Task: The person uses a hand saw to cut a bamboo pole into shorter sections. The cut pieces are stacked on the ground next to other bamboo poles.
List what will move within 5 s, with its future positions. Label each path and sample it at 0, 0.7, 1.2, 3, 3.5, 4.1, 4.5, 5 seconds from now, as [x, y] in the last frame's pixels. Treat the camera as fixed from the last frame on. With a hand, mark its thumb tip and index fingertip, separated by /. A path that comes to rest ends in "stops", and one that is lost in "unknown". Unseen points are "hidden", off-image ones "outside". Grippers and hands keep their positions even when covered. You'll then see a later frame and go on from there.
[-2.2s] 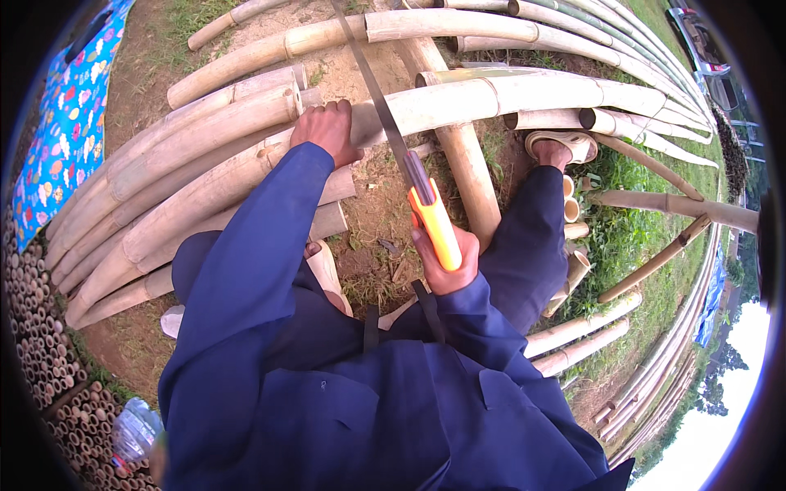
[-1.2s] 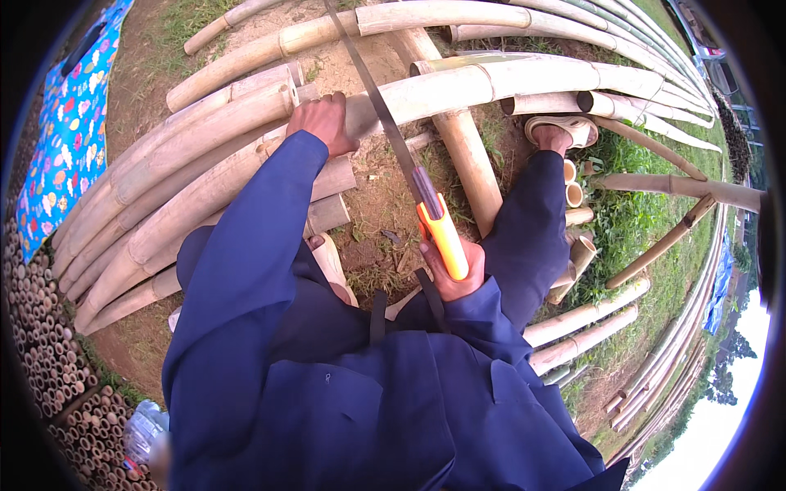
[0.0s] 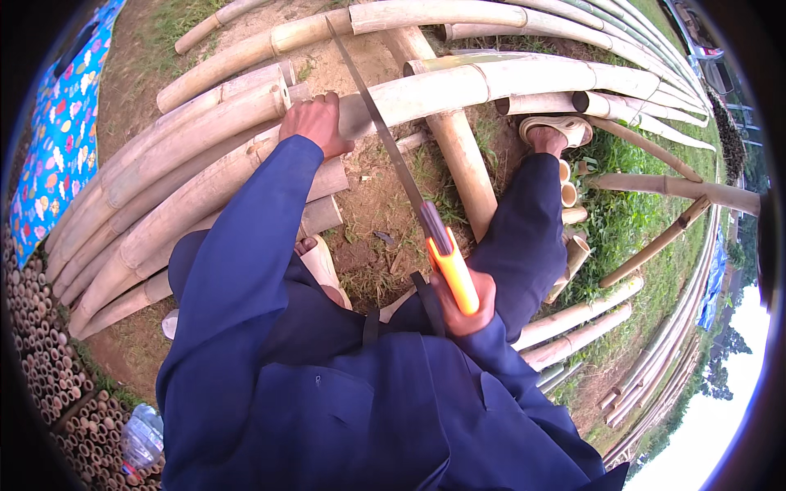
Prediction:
hand saw with orange handle: [419, 206] [414, 201] [424, 222] [429, 244] [436, 250] [425, 199] [390, 137] [393, 140]
right hand: [432, 275]/[435, 275] [426, 282]/[429, 275] [435, 293]/[435, 288] [433, 326]/[440, 303] [442, 312]/[442, 305] [438, 275]/[439, 275] [401, 217]/[409, 212] [409, 224]/[418, 225]

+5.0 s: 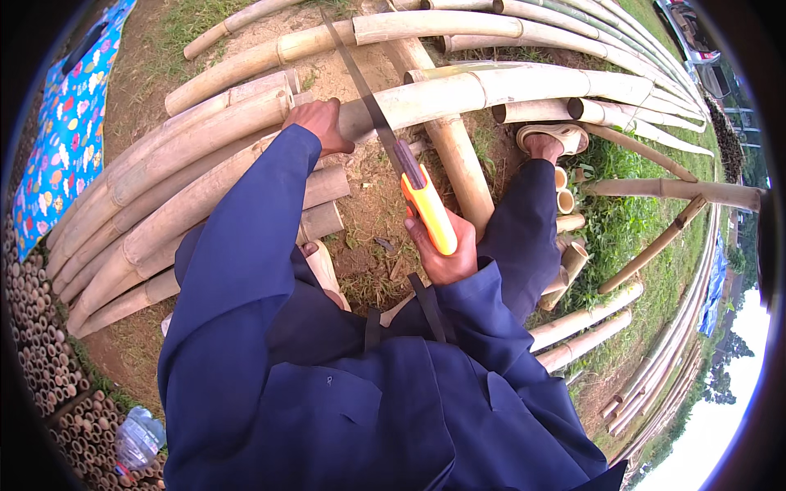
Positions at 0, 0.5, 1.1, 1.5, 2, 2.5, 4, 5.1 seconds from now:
hand saw with orange handle: [394, 145] [409, 196] [438, 264] [441, 265] [443, 267] [425, 223] [390, 142] [416, 199]
right hand: [409, 225]/[418, 227] [424, 271]/[427, 264] [455, 330]/[455, 311] [456, 332]/[458, 314] [456, 328]/[456, 309] [445, 291]/[443, 271] [406, 218]/[412, 217] [433, 271]/[433, 258]

